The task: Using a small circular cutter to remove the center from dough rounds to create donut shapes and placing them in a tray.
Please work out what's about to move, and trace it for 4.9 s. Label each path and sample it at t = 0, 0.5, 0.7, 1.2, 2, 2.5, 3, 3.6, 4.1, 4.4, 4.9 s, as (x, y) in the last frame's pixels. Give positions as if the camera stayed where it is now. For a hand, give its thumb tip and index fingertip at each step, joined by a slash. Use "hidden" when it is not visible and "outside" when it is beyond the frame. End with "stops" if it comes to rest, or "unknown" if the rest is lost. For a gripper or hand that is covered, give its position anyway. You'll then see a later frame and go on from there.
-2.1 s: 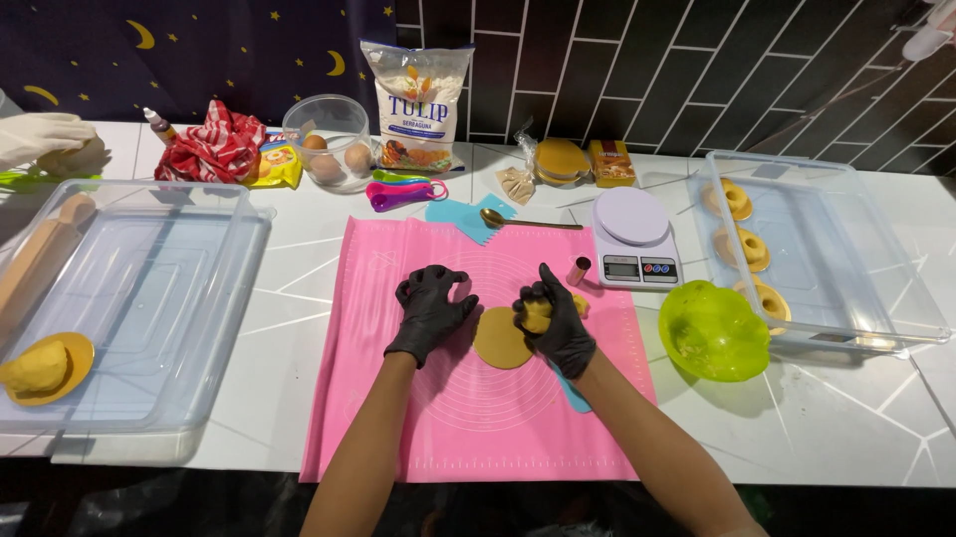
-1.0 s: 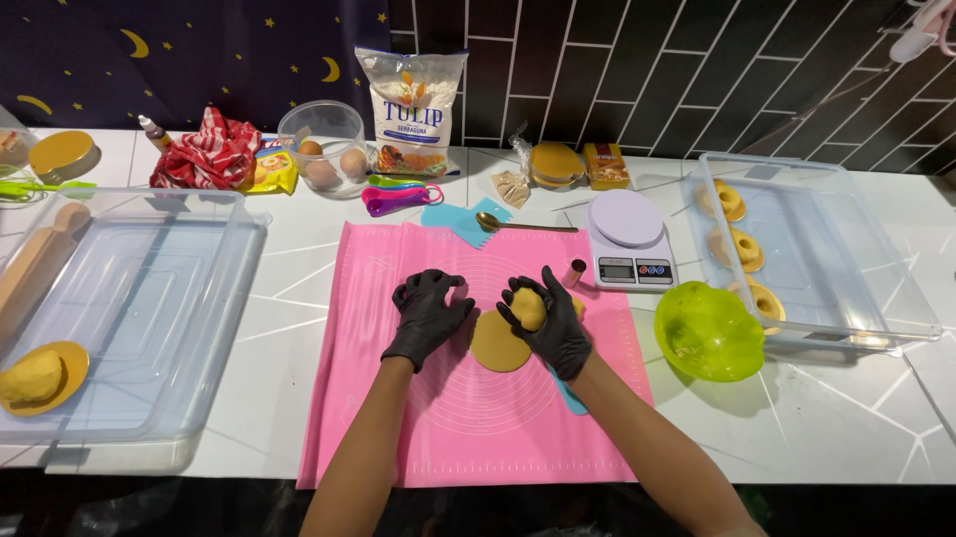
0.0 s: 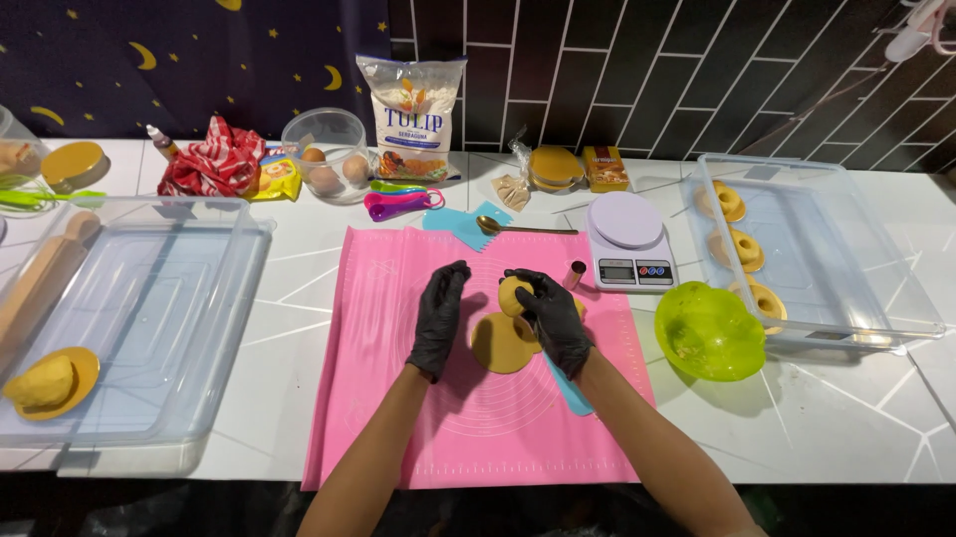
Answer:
yellow dough ball: (514, 295) (497, 309) (492, 307) (492, 292) (497, 294) (491, 296) (522, 309) (511, 301) (525, 330) (498, 321) (513, 331)
left hand: (460, 275)/(463, 262) (476, 269)/(522, 292) (491, 293)/(486, 284) (477, 265)/(499, 273) (509, 291)/(502, 279) (499, 288)/(495, 284) (526, 312)/(515, 277) (439, 251)/(440, 252) (452, 267)/(450, 273) stops
right hand: (515, 289)/(518, 269) (529, 276)/(524, 247) (533, 274)/(524, 254) (498, 302)/(504, 270) (506, 284)/(508, 277) (497, 303)/(504, 278) (523, 263)/(504, 274) (513, 280)/(504, 287) (515, 285)/(513, 314) (494, 305)/(487, 301) (507, 292)/(500, 313)

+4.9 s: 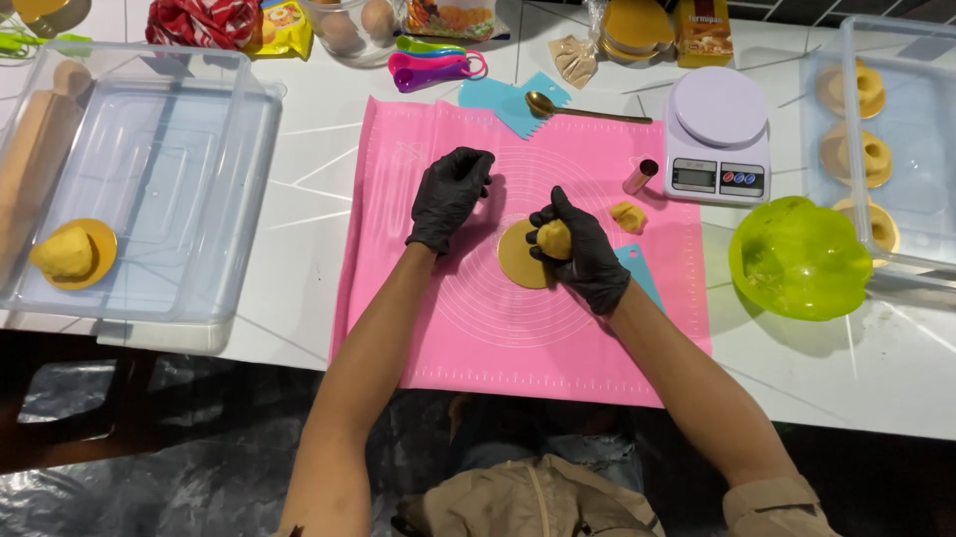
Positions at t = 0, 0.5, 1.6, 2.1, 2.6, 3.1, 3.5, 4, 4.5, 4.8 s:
yellow dough ball: (554, 239) (536, 223) (551, 230) (569, 251) (560, 228) (574, 255) (546, 204) (568, 241) (539, 204) (567, 222)
right hand: (552, 192)/(541, 216) (552, 198)/(533, 194) (581, 178)/(544, 185) (583, 182)/(576, 230) (582, 179)/(551, 196) (590, 181)/(580, 229) (562, 179)/(545, 175) (582, 176)/(569, 217) (557, 189)/(543, 180) (593, 170)/(549, 185)

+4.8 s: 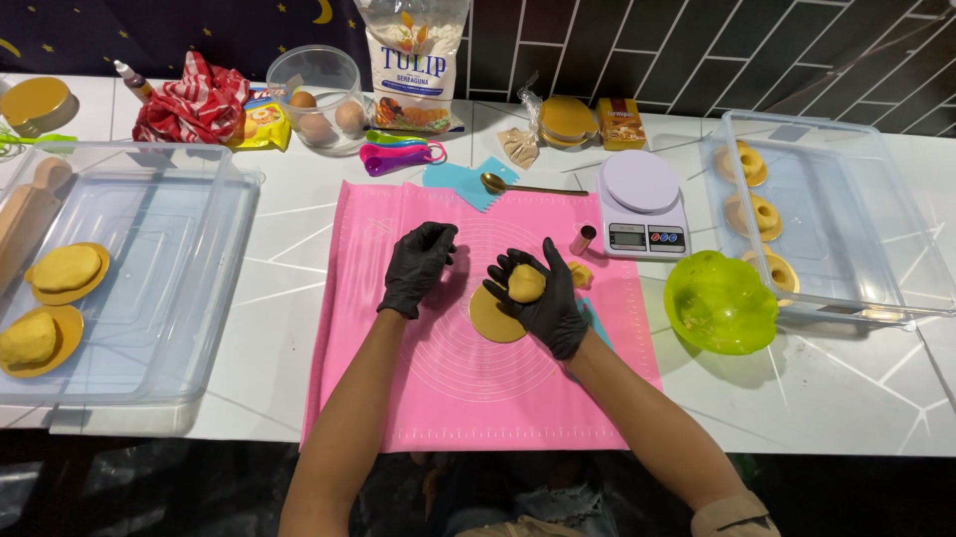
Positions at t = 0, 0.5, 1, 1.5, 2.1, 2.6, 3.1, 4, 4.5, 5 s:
yellow dough ball: (526, 283) (529, 290) (529, 290) (506, 273) (539, 301) (525, 285) (537, 301) (538, 301) (530, 280) (535, 304)
right hand: (544, 238)/(508, 252) (550, 237)/(520, 261) (534, 239)/(521, 265) (513, 254)/(504, 247) (534, 245)/(534, 286) (532, 242)/(505, 260) (545, 244)/(538, 283) (547, 242)/(540, 283) (537, 246)/(504, 258) (544, 243)/(542, 286)

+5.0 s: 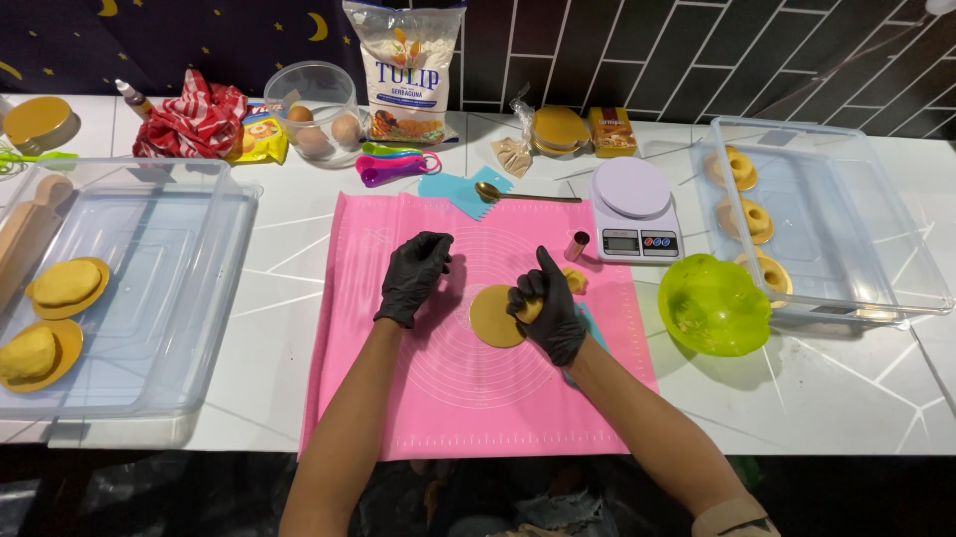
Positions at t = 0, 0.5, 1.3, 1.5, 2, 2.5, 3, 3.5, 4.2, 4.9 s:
yellow dough ball: (530, 309) (512, 278) (532, 294) (505, 277) (523, 294) (537, 301) (512, 288) (532, 312) (499, 275) (508, 284)
left hand: (451, 242)/(451, 244) (451, 242)/(451, 243) (450, 243)/(450, 244) (451, 243)/(450, 244) (451, 243)/(451, 244) (451, 242)/(451, 243) (452, 243)/(451, 246) (464, 253)/(464, 250) (506, 283)/(501, 270) (509, 289)/(506, 280)
right hand: (538, 249)/(537, 291) (528, 252)/(512, 250) (542, 250)/(516, 272) (516, 257)/(497, 258) (535, 249)/(512, 277) (542, 247)/(533, 290) (519, 249)/(500, 255) (558, 243)/(546, 282) (539, 228)/(515, 231) (507, 278)/(505, 262)

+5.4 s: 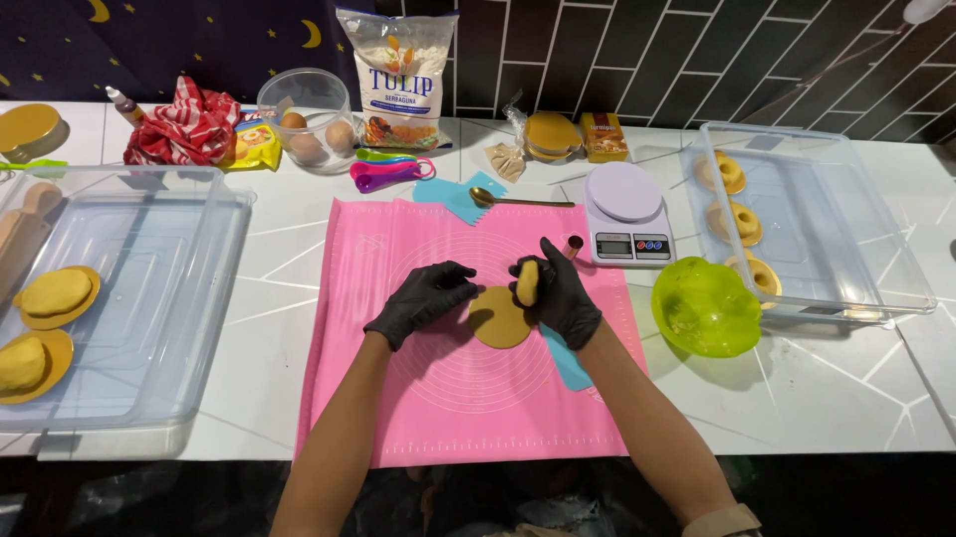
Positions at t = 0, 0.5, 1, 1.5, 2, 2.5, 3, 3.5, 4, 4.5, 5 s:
yellow dough ball: (527, 283) (526, 300) (492, 299) (493, 306) (495, 313) stops
left hand: (476, 292)/(472, 276) (468, 278)/(468, 268) (460, 262)/(462, 257) (421, 236)/(427, 234) (436, 246)/(437, 243) (481, 340)/(485, 274) (482, 345)/(489, 285) stops
right hand: (539, 241)/(517, 261) (539, 241)/(523, 283) (485, 264)/(498, 304) (454, 285)/(464, 247) (482, 331)/(490, 271) (497, 361)/(496, 310) (503, 345)/(512, 286) (495, 336)/(501, 296) (484, 376)/(493, 307) (502, 354)/(510, 294) (475, 368)/(485, 305)

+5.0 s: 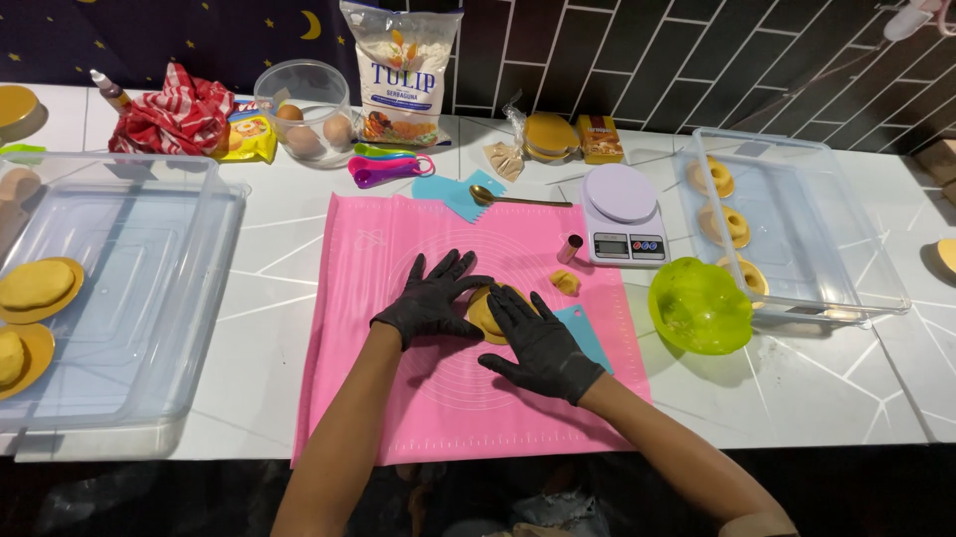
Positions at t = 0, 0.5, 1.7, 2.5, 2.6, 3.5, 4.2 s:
right hand: (480, 364)/(489, 302) (484, 359)/(488, 304) (509, 341)/(502, 306) (500, 316)/(496, 271) (492, 325)/(491, 283) (512, 343)/(494, 312) (502, 293)/(513, 277)

